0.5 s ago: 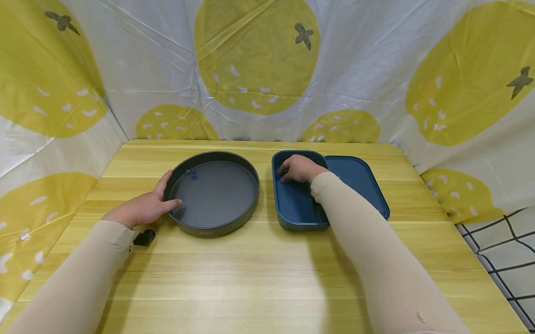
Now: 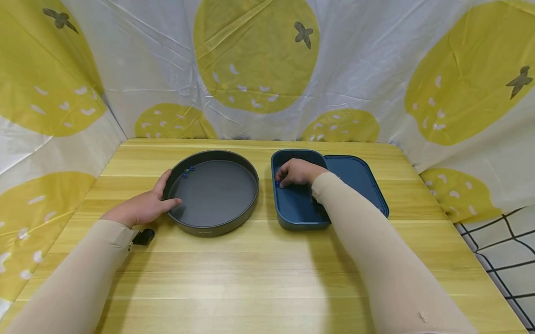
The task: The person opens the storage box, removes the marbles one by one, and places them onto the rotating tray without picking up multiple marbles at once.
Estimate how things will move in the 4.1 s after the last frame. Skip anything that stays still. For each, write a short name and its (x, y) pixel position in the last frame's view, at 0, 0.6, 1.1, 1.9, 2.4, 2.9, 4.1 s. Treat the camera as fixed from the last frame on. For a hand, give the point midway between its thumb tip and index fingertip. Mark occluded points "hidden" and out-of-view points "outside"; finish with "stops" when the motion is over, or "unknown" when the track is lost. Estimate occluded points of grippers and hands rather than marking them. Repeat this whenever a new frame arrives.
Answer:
dark blue marble: (278, 184) (278, 184) (278, 185) (280, 176) (273, 170) (248, 174) (179, 188)
right hand: (284, 185) (284, 186) (284, 186) (285, 178) (279, 170) (256, 176) (274, 169)

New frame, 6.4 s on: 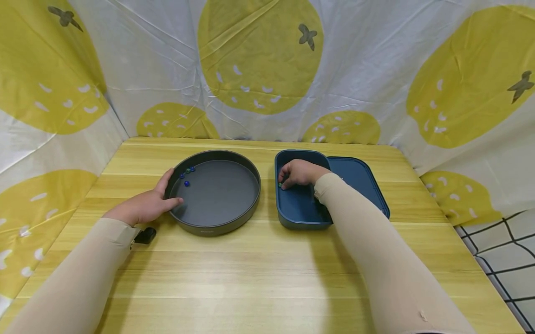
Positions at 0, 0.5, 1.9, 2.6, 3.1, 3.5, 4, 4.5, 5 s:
green glass marble: (281, 185) (280, 185) (261, 171) (236, 183) (194, 173) stops
right hand: (287, 186) (286, 187) (268, 172) (244, 183) (248, 178) (279, 164) (297, 167) stops

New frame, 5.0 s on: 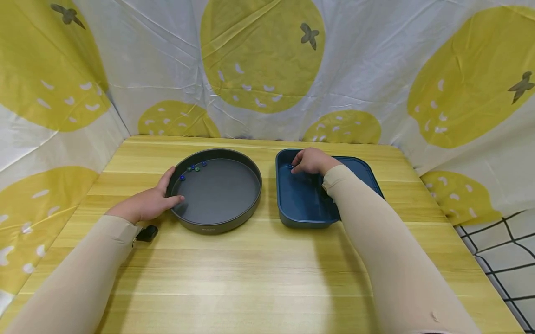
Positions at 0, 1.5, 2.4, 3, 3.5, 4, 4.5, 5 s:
blue swirl glass marble: hidden (282, 174) (282, 182) (284, 183) (284, 184) (283, 183) (286, 169) (262, 169)
right hand: (297, 169) (291, 179) (289, 185) (289, 185) (289, 185) (289, 183) (289, 171) (266, 172)

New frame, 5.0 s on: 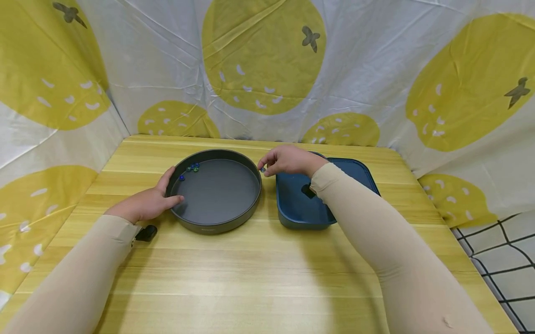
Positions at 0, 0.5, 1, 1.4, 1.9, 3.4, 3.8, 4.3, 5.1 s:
blue swirl glass marble: (263, 170) (248, 176) (189, 169) stops
blue swirl glass marble: hidden hidden hidden hidden hidden (283, 185) (283, 187) (282, 187) (280, 173)
right hand: (266, 172) (251, 177) (260, 169) (289, 167) (294, 176) (287, 189) (287, 190) (287, 190) (286, 174)

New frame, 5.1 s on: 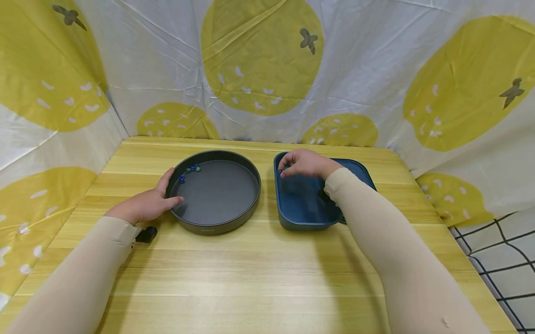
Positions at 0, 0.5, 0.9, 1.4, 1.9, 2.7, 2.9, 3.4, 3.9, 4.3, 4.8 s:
blue swirl glass marble: (280, 173) (257, 172) (243, 179) (238, 182) (188, 173) stops
right hand: (285, 174) (261, 175) (248, 181) (244, 184) (269, 167) (294, 177) (293, 177) (288, 179) (287, 180) (290, 178) (291, 175)

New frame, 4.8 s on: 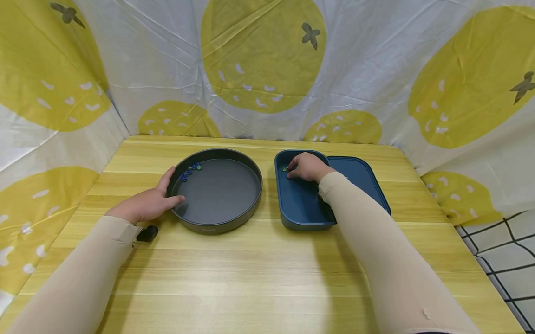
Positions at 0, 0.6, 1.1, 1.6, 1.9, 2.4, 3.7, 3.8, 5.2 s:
yellow-green glass marble: (284, 169) (284, 169) (281, 180) (282, 183) (282, 184) (282, 185) (282, 184) (282, 183) (240, 172)
right hand: (293, 174) (287, 177) (287, 179) (287, 186) (287, 186) (287, 186) (287, 187) (287, 187) (248, 173)

